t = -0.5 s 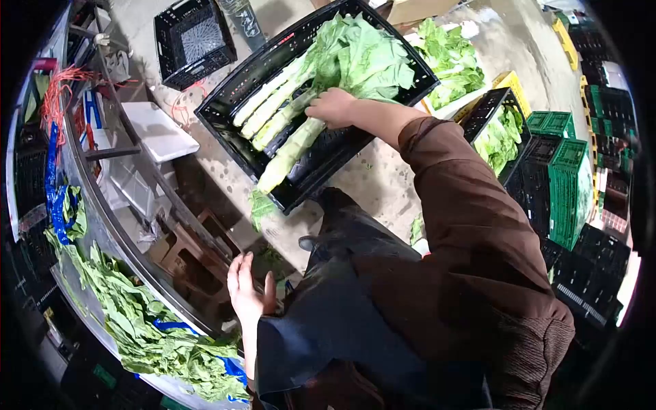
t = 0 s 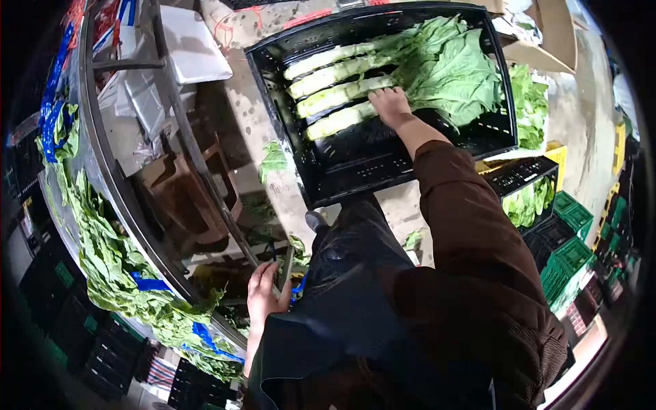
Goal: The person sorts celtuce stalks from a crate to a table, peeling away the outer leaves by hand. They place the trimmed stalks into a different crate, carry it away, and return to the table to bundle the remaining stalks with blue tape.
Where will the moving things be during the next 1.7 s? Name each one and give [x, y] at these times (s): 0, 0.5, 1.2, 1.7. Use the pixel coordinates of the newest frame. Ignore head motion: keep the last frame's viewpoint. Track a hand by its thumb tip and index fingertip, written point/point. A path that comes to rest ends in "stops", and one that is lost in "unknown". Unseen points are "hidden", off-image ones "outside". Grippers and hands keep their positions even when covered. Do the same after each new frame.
trimmed celtuce stalk with leafy top: [377, 109] [362, 120] hidden hidden
pile of loose celtuce leaves: [121, 282] [121, 282] [134, 314] [134, 340]
left hand: [288, 285]/[273, 262] [200, 317]/[182, 314] [194, 339]/[195, 348] [216, 358]/[208, 357]
right hand: [380, 104]/[375, 99] [357, 114]/[354, 96] [87, 246]/[73, 217] [167, 353]/[156, 353]

